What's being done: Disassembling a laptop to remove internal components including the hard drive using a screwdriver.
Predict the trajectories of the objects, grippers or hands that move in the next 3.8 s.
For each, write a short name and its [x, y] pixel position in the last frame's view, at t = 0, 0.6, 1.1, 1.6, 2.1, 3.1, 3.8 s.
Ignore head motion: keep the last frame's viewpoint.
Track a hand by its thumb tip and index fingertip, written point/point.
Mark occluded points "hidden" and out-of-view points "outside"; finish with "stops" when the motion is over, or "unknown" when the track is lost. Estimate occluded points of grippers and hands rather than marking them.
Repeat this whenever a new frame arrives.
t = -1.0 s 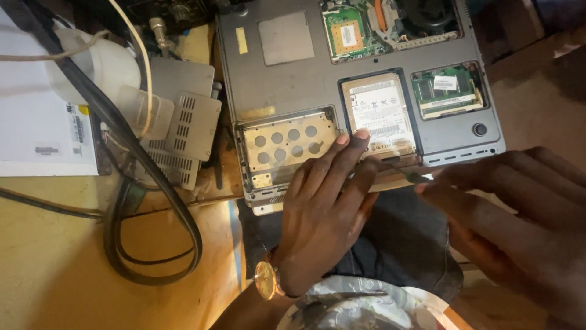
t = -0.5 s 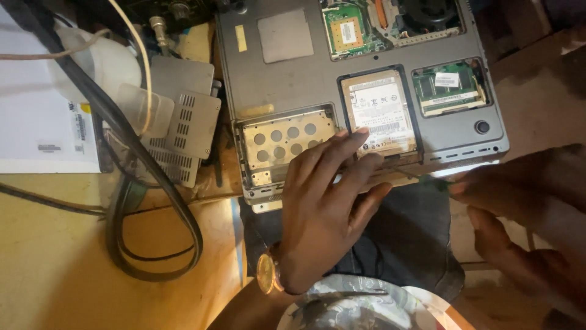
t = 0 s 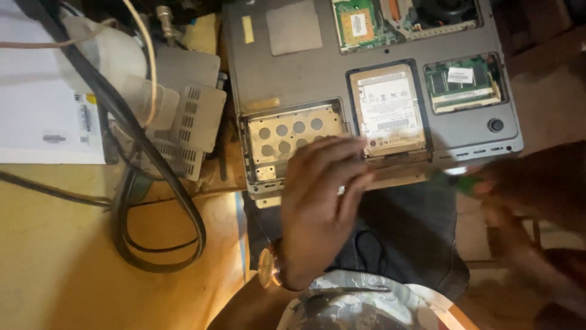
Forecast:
green-handled screwdriver: [462, 183] [493, 177] [510, 200] hidden hidden hidden hidden
left hand: [375, 173]/[367, 162] [355, 169]/[351, 164] [338, 186]/[359, 173] [327, 197]/[355, 178] [341, 176]/[354, 149] [372, 166]/[373, 149] [383, 166]/[369, 153]
right hand: [550, 210]/[550, 199] [539, 229]/[530, 179] outside unknown

